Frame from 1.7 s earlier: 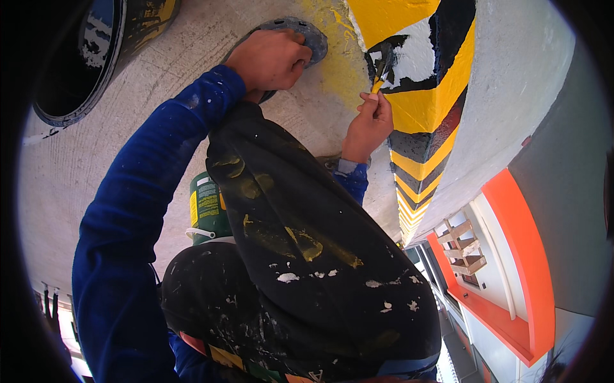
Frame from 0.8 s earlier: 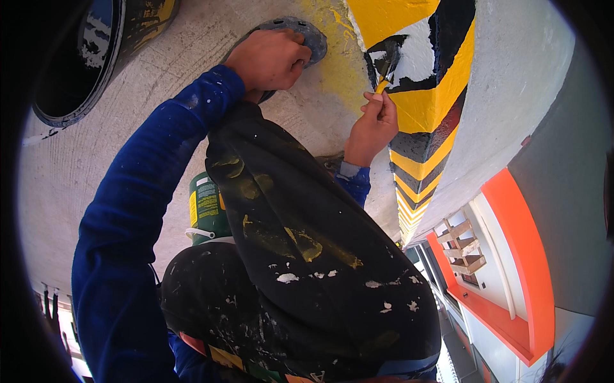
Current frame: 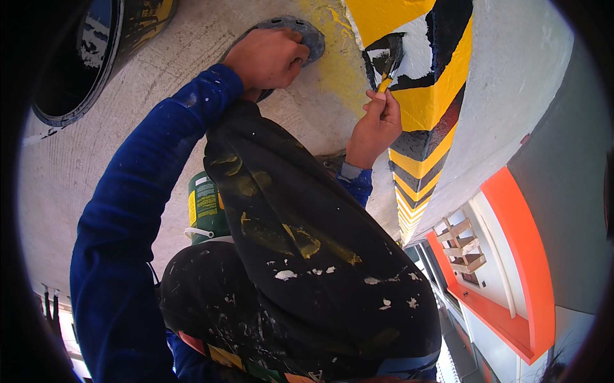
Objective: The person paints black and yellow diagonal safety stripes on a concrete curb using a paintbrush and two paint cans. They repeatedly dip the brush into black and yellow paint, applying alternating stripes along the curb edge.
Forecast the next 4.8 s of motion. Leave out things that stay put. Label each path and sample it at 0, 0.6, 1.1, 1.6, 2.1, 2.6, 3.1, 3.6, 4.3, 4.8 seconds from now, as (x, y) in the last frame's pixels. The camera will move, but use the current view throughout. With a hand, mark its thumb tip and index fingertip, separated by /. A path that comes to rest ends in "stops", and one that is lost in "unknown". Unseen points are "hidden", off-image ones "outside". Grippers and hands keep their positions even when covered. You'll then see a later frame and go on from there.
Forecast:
yellow-handled paintbrush: (385, 84) (388, 85) (390, 84) (393, 84) (394, 99) (381, 108) (397, 124) (411, 110) (421, 85) (418, 84)
right hand: (380, 94)/(380, 89) (382, 94)/(384, 88) (385, 95)/(386, 88) (390, 95)/(389, 89) (390, 113)/(390, 109) (367, 130)/(368, 115) (410, 211)/(397, 141) (404, 130)/(414, 123) (404, 95)/(420, 92) (401, 89)/(412, 88)

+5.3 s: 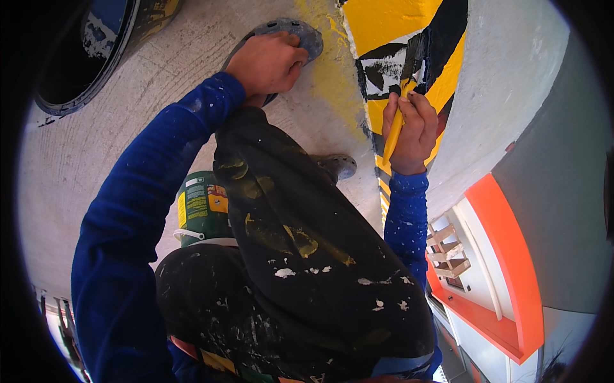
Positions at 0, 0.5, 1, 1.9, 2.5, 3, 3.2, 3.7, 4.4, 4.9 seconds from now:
yellow-handled paintbrush: (405, 93) (397, 89) (394, 87) (389, 89) (388, 85) (386, 85) (384, 84) (381, 84) (377, 84) (369, 87)
right hand: (389, 97)/(400, 98) (383, 94)/(392, 96) (379, 92)/(388, 95) (376, 95)/(384, 100) (374, 91)/(381, 96) (372, 91)/(379, 97) (370, 91)/(378, 97) (368, 91)/(376, 97) (365, 92)/(372, 96) (360, 95)/(368, 99)

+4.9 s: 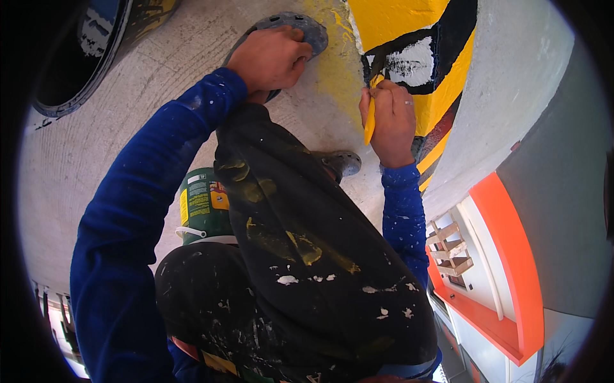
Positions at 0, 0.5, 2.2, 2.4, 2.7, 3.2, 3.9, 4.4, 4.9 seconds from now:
yellow-handled paintbrush: (375, 83) (376, 87) (378, 84) (378, 84) (380, 84) (383, 83) (386, 83) stops
right hand: (366, 91)/(375, 96) (365, 100)/(370, 102) (349, 103)/(359, 97) (349, 102)/(359, 97) (351, 103)/(361, 97) (352, 102)/(362, 97) (354, 102)/(364, 97) (360, 100)/(365, 98) (361, 99)/(367, 97)

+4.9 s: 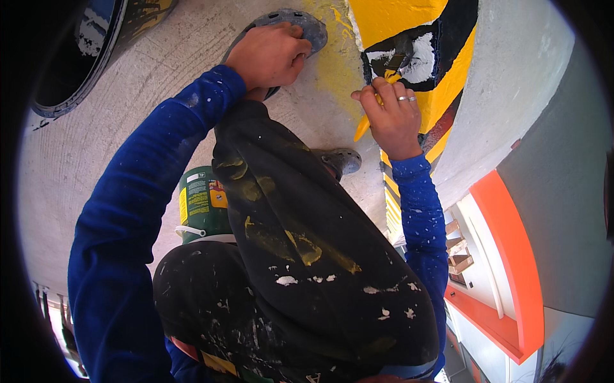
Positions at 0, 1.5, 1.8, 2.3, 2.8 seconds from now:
yellow-handled paintbrush: (390, 79) (398, 79) (400, 79) (405, 79) (408, 79)
right hand: (361, 96)/(367, 94) (362, 96)/(374, 93) (364, 98)/(375, 91) (367, 94)/(380, 94) (369, 94)/(382, 94)

